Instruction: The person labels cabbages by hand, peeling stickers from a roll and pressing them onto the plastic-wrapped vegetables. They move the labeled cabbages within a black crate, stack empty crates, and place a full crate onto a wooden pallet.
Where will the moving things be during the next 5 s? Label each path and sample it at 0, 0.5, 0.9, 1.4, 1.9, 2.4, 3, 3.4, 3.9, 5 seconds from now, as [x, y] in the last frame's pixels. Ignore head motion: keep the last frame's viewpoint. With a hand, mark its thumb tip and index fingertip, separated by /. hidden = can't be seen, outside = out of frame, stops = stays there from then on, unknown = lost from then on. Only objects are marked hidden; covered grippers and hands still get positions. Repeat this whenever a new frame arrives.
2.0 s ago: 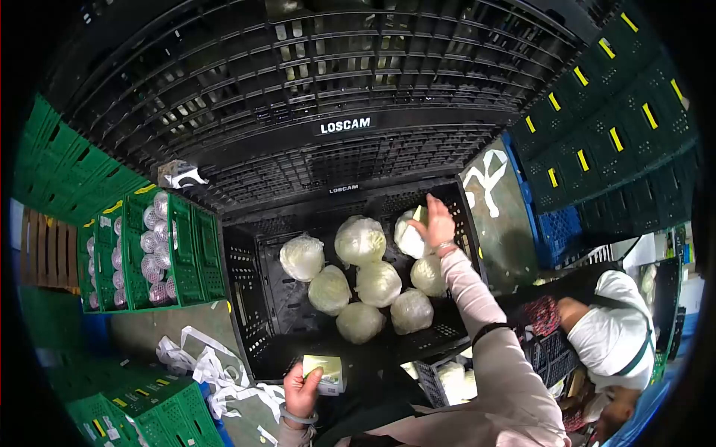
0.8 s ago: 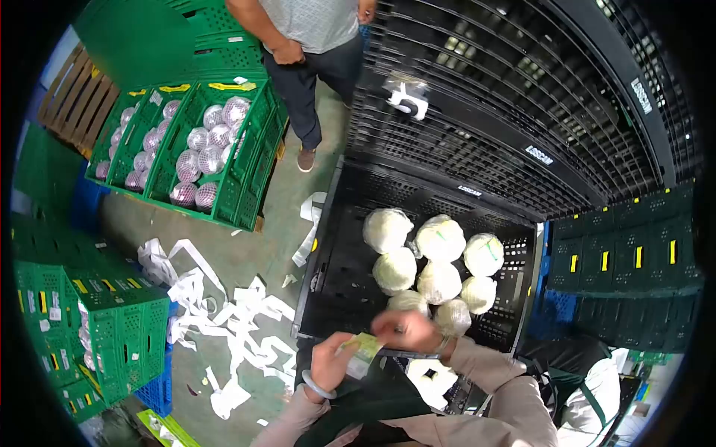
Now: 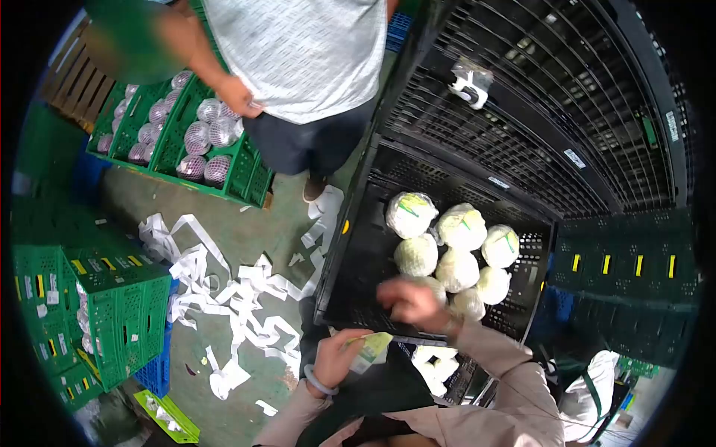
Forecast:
strip of yellow-green labels: [370, 350] [370, 364] [418, 340] [360, 335] [320, 329] [319, 298] [223, 360] [190, 371] outside [412, 362]
left hand: [363, 340]/[367, 336] [353, 368]/[366, 358] [413, 343]/[414, 336] [404, 340]/[405, 343] [305, 370]/[302, 366] [301, 361]/[302, 358] [268, 369]/[264, 352] [179, 385]/[187, 373] outside [418, 361]/[421, 352]
right hand: [389, 313]/[384, 294] [410, 258]/[429, 233] [430, 339]/[435, 322] [441, 379]/[438, 354] [396, 349]/[393, 348] [343, 306]/[345, 301] [249, 359]/[242, 358] [206, 435]/[187, 430] [330, 439]/[334, 435] [461, 265]/[486, 249]

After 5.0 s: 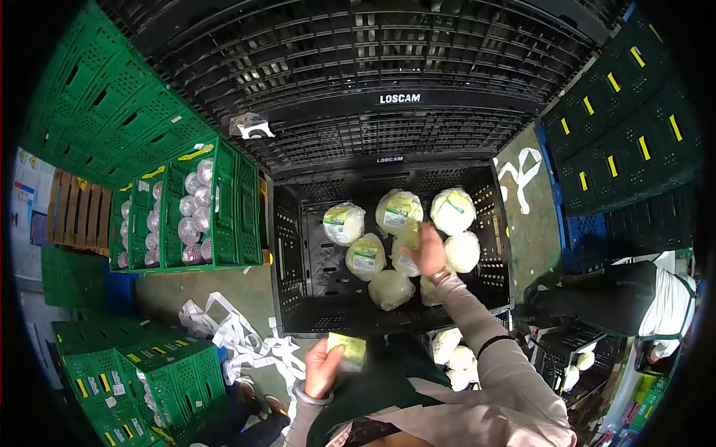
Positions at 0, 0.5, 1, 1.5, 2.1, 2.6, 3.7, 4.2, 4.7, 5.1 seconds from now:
strip of yellow-green labels: [347, 352] [395, 331] [379, 341] [367, 350] [367, 335] [409, 355] [452, 337] [432, 351] outside [270, 403]
black crate of wrapped cabbages: [456, 360] [456, 360] [456, 360] [456, 360] [456, 360] [456, 360] [476, 369] [454, 378] [470, 407] [452, 376]
yellow-green sticker: hidden [407, 307] [459, 248] [463, 250] [463, 250] [463, 250] [463, 250] [463, 250] [463, 250] hidden
yellow-green sticker: hidden hidden hidden hidden hidden [458, 271] hidden hidden [454, 392] hidden
left hand: [341, 350]/[344, 342] [396, 338]/[395, 329] [374, 344]/[383, 335] [356, 351]/[359, 339] [362, 329]/[367, 321] [400, 353]/[406, 343] [460, 332]/[462, 330] [459, 349]/[459, 346] [435, 428]/[438, 417] [265, 404]/[282, 394]
right hand: [402, 249]/[421, 223] [412, 297]/[415, 289] [452, 250]/[469, 232] [385, 271]/[389, 262] [383, 310]/[376, 284] [445, 266]/[453, 262] [466, 417]/[469, 422] [468, 427]/[466, 427] outside [552, 441]/[544, 439]

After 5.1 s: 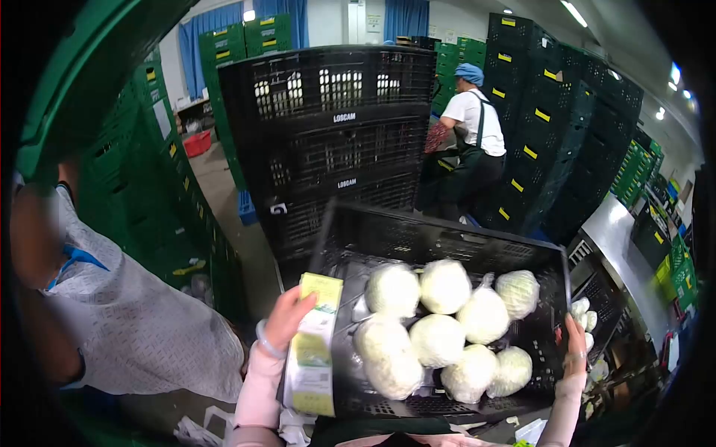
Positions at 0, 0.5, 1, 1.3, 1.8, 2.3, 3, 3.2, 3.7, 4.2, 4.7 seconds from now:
strip of yellow-green labels: [314, 337] [272, 303] [261, 330] [288, 339] [286, 366] [366, 348] [364, 331] [363, 327] [344, 358] [361, 354] [319, 378]
black crate of wrapped cabbages: [442, 321] [364, 271] [368, 270] [363, 269] stops
yellow-green sticker: hidden hidden hidden hidden hidden [353, 284] [365, 272] stops
yellow-green sticker: hidden hidden hidden hidden hidden hidden hidden [337, 261] [341, 229] hidden hidden
left hand: [316, 297]/[325, 294] [265, 274]/[268, 272] [256, 316]/[252, 312] [272, 326]/[260, 321] [287, 366]/[288, 353] [363, 354]/[358, 344] [352, 335]/[349, 331] [365, 337]/[360, 332] [336, 358]/[331, 351] [357, 362]/[350, 355] [321, 380]/[311, 374]
right hand: [567, 316]/[561, 324] [454, 199]/[454, 207] [491, 233]/[483, 229] [486, 247]/[487, 237] [458, 258]/[463, 237] [350, 272]/[352, 265] [363, 305]/[352, 297] [334, 246]/[337, 244] [330, 254]/[320, 236] [299, 238]/[304, 234] [301, 265]/[288, 253]

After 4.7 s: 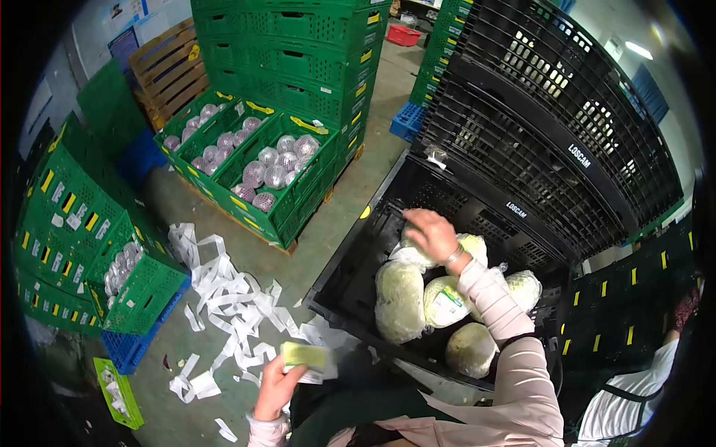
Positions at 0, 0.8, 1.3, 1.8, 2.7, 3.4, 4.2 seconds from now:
strip of yellow-green labels: [309, 361] [373, 365] [371, 364] [333, 376] [418, 371] [424, 371] [325, 373]
yellow-green sticker: hidden hidden [396, 285] [393, 303] stops
left hand: [307, 366]/[306, 350] [364, 365]/[362, 349] [367, 371]/[367, 358] [330, 384]/[335, 370] [405, 378]/[410, 367] [411, 368]/[411, 352] [326, 379]/[332, 371]
right hand: [410, 239]/[410, 216] [197, 332]/[184, 306] [403, 275]/[407, 274] [379, 300]/[375, 278] [495, 281]/[499, 281] [457, 357]/[457, 338] [493, 258]/[505, 246]

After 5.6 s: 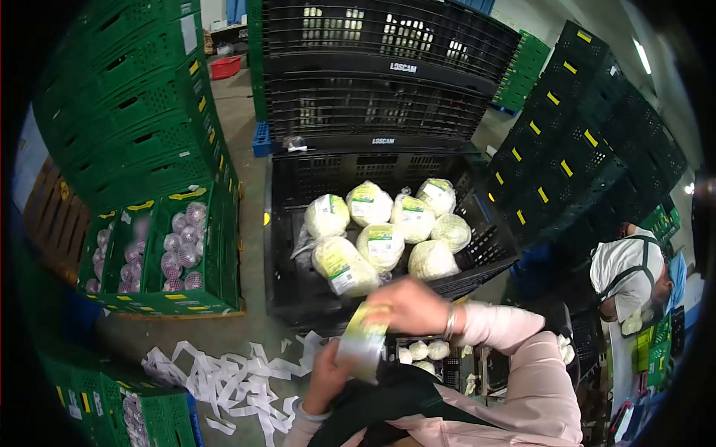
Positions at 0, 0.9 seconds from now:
strip of yellow-green labels: [358, 358] [418, 300]
yellow-green sticker: [365, 330] [467, 201]
left hand: [352, 357]/[353, 348] [403, 302]/[401, 296]
right hand: [372, 312]/[378, 300] [433, 269]/[431, 261]

